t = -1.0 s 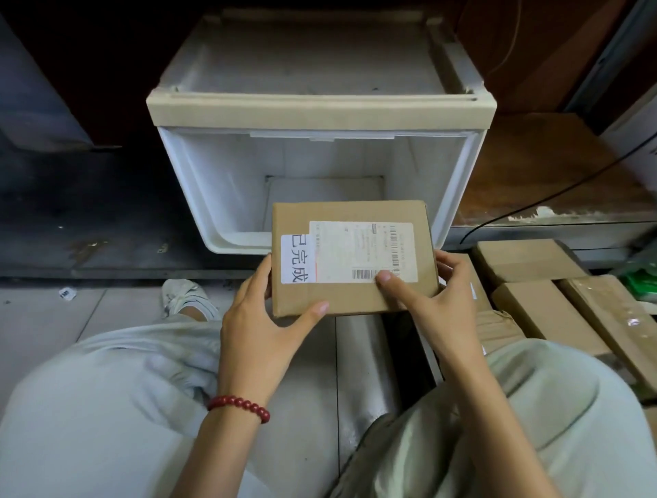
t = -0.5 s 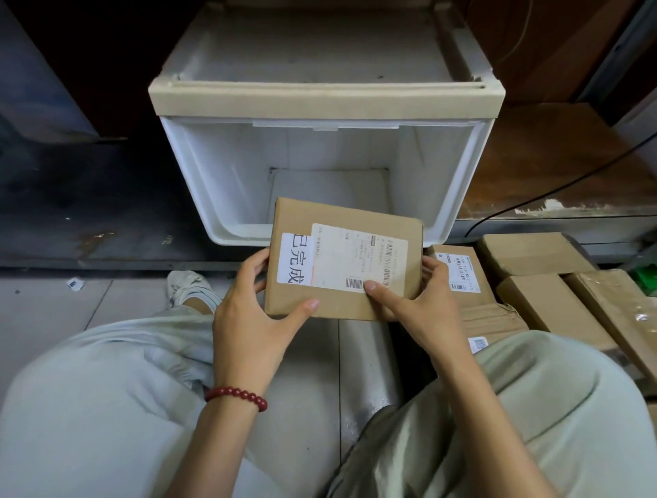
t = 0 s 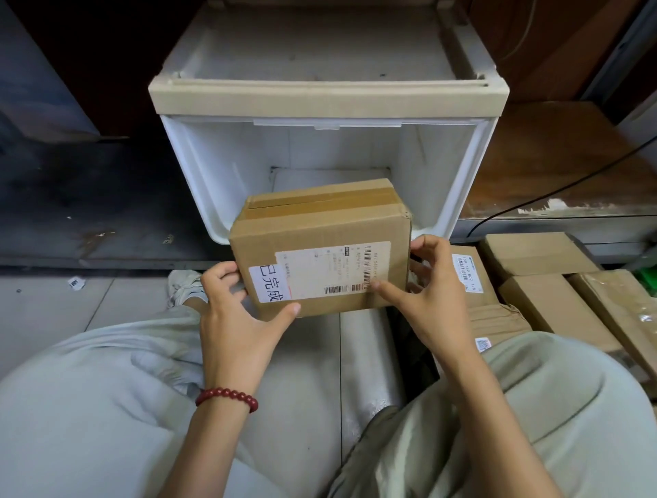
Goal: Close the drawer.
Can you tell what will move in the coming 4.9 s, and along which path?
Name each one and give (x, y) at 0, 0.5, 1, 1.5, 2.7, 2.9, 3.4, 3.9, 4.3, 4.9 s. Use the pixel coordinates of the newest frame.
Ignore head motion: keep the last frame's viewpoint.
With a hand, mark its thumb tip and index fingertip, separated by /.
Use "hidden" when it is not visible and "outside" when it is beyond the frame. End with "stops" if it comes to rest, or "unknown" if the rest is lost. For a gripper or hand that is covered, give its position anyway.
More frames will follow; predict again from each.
brown cardboard parcel with white label: (322, 249) (330, 271) (334, 268) (342, 268) outside outside outside outside outside outside
left hand: (300, 307)/(244, 266) (291, 264)/(234, 229) (268, 258)/(260, 238) (275, 261)/(259, 242) (585, 184)/(529, 151) outside outside outside outside/(656, 412) outside
right hand: (369, 282)/(407, 250) (414, 237)/(418, 214) (414, 234)/(406, 228) (412, 235)/(401, 231) outside outside outside outside outside outside

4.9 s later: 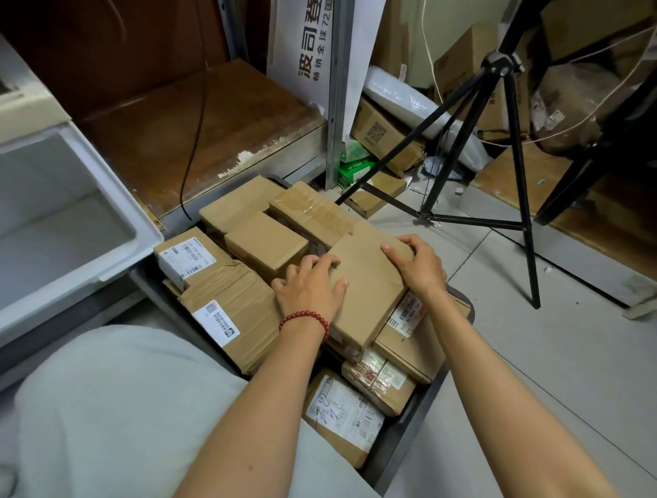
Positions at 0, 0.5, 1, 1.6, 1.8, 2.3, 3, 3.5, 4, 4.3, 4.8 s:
brown cardboard parcel with white label: (361, 285) (355, 291) (318, 296) stops
left hand: (345, 274)/(336, 255) (308, 267)/(290, 243) (2, 215)/outside outside outside outside outside outside outside outside outside
right hand: (386, 240)/(392, 241) (360, 243)/(385, 219) (104, 222)/(129, 161) outside outside outside outside (11, 313)/(6, 270) (38, 336)/(33, 293) (40, 334)/(36, 294) (38, 357)/(37, 311)

